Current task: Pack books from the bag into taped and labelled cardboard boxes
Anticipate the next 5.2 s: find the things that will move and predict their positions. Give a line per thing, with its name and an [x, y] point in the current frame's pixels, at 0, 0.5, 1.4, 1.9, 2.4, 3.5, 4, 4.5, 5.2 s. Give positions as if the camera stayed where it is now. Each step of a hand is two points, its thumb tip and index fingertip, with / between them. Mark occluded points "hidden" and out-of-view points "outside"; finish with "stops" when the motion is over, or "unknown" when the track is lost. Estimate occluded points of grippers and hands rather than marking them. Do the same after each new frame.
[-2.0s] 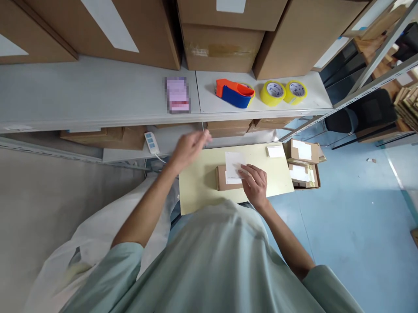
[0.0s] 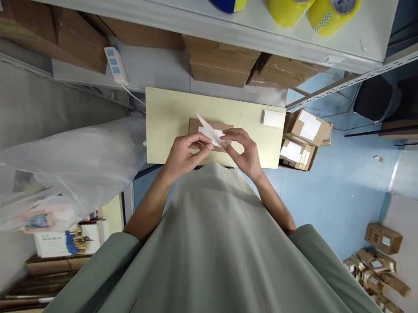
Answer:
white adhesive label: [210, 132] [212, 149] [197, 146] [194, 137] [186, 129] [229, 127] [220, 133] [215, 137] [210, 147]
label backing paper: hidden hidden [175, 140] [11, 84] hidden hidden hidden hidden hidden
left hand: [215, 145]/[212, 147] [211, 152]/[210, 153] [155, 138]/[156, 139] [54, 97]/[54, 100] [84, 91]/[87, 90] [223, 145]/[214, 142] [213, 139]/[205, 140] [207, 142]/[200, 143] [201, 146]/[195, 149]
right hand: [221, 142]/[217, 138] [213, 150]/[212, 151] [213, 143]/[218, 149] [198, 143]/[202, 149] [195, 136]/[201, 143] [227, 137]/[225, 142] [239, 135]/[238, 141] [233, 136]/[232, 141] [225, 149]/[227, 155]

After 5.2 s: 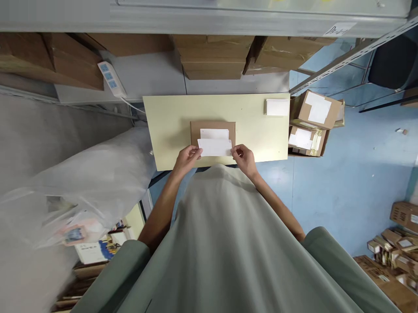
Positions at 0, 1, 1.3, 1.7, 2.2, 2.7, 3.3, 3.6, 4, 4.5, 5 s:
white adhesive label: [215, 148] [215, 137] stops
left hand: [205, 148]/[200, 151] [200, 136]/[201, 140] [201, 136]/[201, 140] [201, 136]/[201, 139] [202, 137]/[203, 141] [203, 137]/[204, 139] [203, 137]/[204, 140] [205, 144]/[202, 141] [205, 145]/[201, 140] [207, 142]/[201, 141] [212, 143]/[201, 141]
right hand: [230, 148]/[232, 153] [228, 138]/[227, 143] [228, 138]/[227, 142] [227, 141]/[228, 143] [225, 132]/[224, 134] [207, 130]/[211, 136] [203, 129]/[210, 134] [203, 136]/[207, 135] [214, 143]/[214, 139] [227, 126]/[232, 129] [223, 139]/[227, 139]

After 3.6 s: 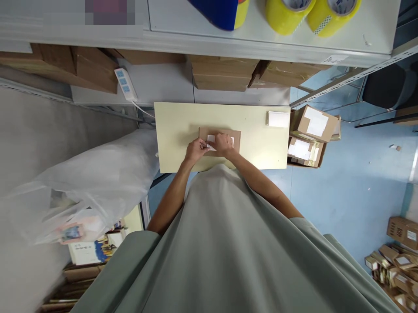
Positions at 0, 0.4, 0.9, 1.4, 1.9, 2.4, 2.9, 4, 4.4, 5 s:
white adhesive label: [219, 143] [217, 143] [216, 143] [214, 143] [232, 149] [263, 161] hidden [329, 149] [325, 158] [325, 158]
small flat cardboard box: [219, 143] [219, 142] [218, 141] [216, 142] [234, 149] [264, 164] [271, 171] [328, 156] [323, 158] [323, 158]
left hand: [209, 149]/[207, 147] [209, 151]/[206, 146] [211, 148]/[205, 147] [215, 149]/[205, 146] [231, 159]/[214, 154] [253, 176]/[251, 177] [268, 178]/[267, 184] [332, 165]/[328, 162] [326, 166]/[321, 163] [324, 166]/[314, 164]
right hand: [207, 142]/[212, 141] [217, 150]/[217, 146] [231, 134]/[235, 137] [227, 146]/[230, 147] [254, 155]/[255, 155] [287, 174]/[279, 172] [296, 175]/[292, 172] [351, 163]/[346, 161] [339, 167]/[334, 167] [332, 162]/[328, 162]

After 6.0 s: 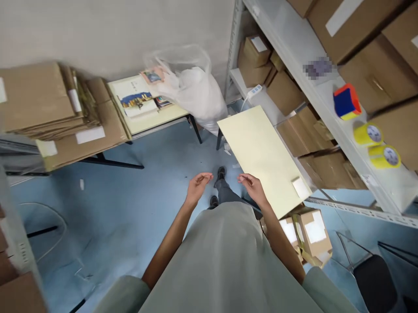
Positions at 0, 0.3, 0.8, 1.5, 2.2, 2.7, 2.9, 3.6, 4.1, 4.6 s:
small pink picture book: [153, 76] [153, 76] [153, 76] [153, 76] [143, 83] [104, 57] [121, 36] [244, 84] [276, 115] [280, 115]
left hand: [210, 173]/[212, 175] [186, 140]/[189, 144] [162, 104]/[164, 111] unknown
right hand: [240, 177]/[237, 176] [216, 136]/[215, 141] [187, 96]/[188, 104] [152, 67]/[160, 79] [141, 62]/[151, 75] [136, 64]/[145, 74] [144, 59]/[153, 72] [244, 87]/[242, 100] [280, 123]/[277, 130] [283, 126]/[279, 132]

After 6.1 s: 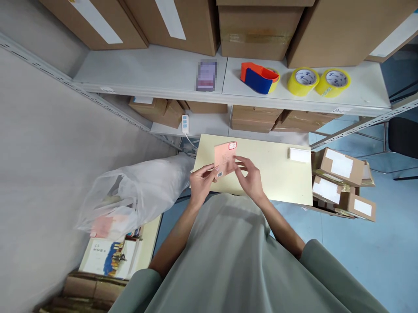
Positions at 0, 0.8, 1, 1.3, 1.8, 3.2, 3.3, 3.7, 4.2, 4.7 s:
small pink picture book: [225, 159] [223, 169] [222, 169] [219, 167] [216, 173] [210, 165] [210, 164] [216, 165] [224, 166] [220, 170]
left hand: [221, 167]/[219, 166] [210, 171]/[208, 167] [211, 173]/[208, 165] [207, 176]/[204, 166] [197, 177]/[199, 179] [193, 164]/[197, 174] [191, 162]/[197, 173] [211, 167]/[212, 166] [220, 167]/[220, 163] [213, 169]/[214, 168]
right hand: [234, 164]/[233, 157] [231, 172]/[227, 172] [230, 171]/[226, 171] [226, 171]/[227, 163] [220, 172]/[223, 172] [217, 165]/[220, 168] [218, 165]/[219, 167] [219, 166]/[222, 167] [224, 167]/[227, 166] [223, 168]/[225, 170]

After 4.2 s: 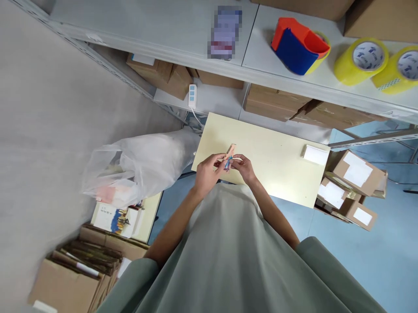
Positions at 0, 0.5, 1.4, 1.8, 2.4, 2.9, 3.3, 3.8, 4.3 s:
small pink picture book: [229, 157] [224, 158] [213, 136] stops
large translucent white plastic bag: [138, 166] [138, 166] [138, 166] [138, 166] [138, 166] [137, 169] [116, 175] [84, 186] [38, 202]
left hand: [225, 161]/[226, 156] [217, 156]/[218, 156] [160, 166]/[168, 164] [118, 185]/[126, 186] [151, 179]/[151, 169] [151, 175]/[155, 171] [120, 175]/[123, 173] [84, 191]/[90, 190] [79, 200]/[60, 176]
right hand: [230, 160]/[232, 158] [228, 157]/[229, 159] [188, 156]/[196, 153] [128, 171]/[141, 168] [92, 191]/[107, 186] [100, 195]/[112, 191] [96, 192]/[109, 188] [86, 198]/[98, 186] [60, 207]/[87, 200]

